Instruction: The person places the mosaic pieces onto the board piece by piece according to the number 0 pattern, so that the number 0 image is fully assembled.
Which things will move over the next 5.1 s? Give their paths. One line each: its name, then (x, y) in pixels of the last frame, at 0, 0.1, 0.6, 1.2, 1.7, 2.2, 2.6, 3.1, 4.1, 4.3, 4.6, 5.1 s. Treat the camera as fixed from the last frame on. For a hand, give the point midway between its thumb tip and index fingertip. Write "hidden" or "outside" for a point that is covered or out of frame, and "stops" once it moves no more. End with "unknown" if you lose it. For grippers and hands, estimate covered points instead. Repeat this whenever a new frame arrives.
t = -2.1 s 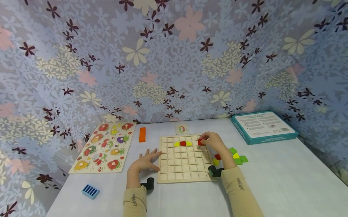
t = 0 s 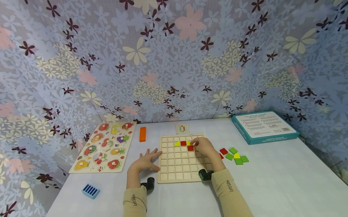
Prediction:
red square tile: (223, 151) (223, 151) (223, 151) (223, 151) (223, 151) (223, 150) (222, 148) (215, 144) (199, 148) (195, 151) (193, 152) (192, 154)
right hand: (196, 145) (197, 145) (205, 143) (215, 145) (224, 149) (225, 150) (223, 148) (219, 144) (203, 146) (200, 148) (198, 149) (197, 151)

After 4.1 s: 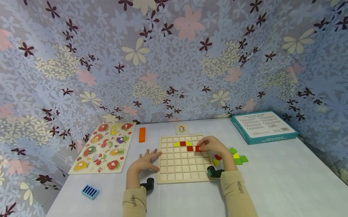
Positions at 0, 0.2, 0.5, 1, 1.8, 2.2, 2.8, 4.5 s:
red square tile: (198, 148) (195, 151) (192, 152) stops
red square tile: (218, 157) (218, 157) (218, 157) (218, 157) (218, 157) (218, 157) (218, 157) (212, 147)
right hand: (202, 146) (199, 148) (197, 149) (197, 151) (197, 151) (199, 147) (211, 148) (212, 146)

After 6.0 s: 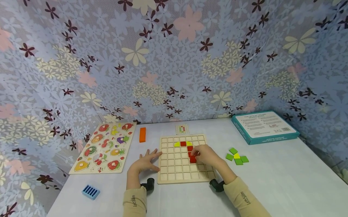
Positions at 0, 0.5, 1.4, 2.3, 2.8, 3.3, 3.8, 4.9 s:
yellow quarter-circle tile: (216, 163) (216, 163) (216, 163) (216, 163) (216, 163) (216, 163) (216, 161) (208, 157)
right hand: (198, 156) (198, 157) (198, 158) (205, 157) (215, 157) (218, 162) (217, 162) (212, 156)

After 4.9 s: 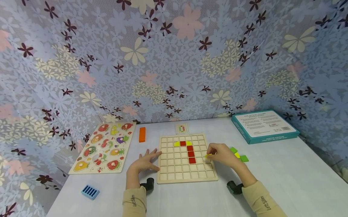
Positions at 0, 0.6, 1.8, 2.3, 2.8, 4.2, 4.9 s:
yellow quarter-circle tile: (208, 156) (204, 157) (197, 163) (194, 165) stops
right hand: (212, 155) (205, 156) (201, 161) (199, 163) (198, 165) (219, 152) (230, 156)

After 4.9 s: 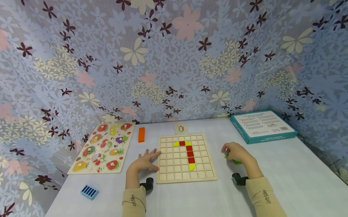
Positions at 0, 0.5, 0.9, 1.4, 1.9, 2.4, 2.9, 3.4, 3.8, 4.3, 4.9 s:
green square tile: (227, 156) (226, 155) (226, 156) (219, 149) (213, 146) (205, 145) (196, 145) (192, 151) (187, 158) (185, 166) (185, 168)
right hand: (229, 156) (228, 156) (227, 155) (221, 149) (217, 146) (210, 145) (201, 146) (196, 150) (192, 155) (190, 163) (190, 165)

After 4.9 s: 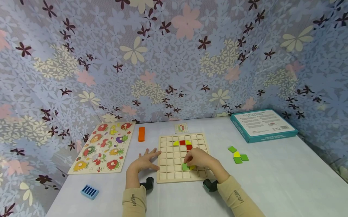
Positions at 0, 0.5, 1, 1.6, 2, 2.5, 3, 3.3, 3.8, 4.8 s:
yellow quarter-circle tile: (237, 154) (237, 154) (237, 154) (237, 154) (237, 154) (237, 154) (238, 155) (239, 155) (235, 153) (222, 153)
right hand: (190, 164) (192, 159) (202, 156) (220, 154) (230, 155) (240, 155) (241, 155) (240, 155) (236, 152) (226, 153)

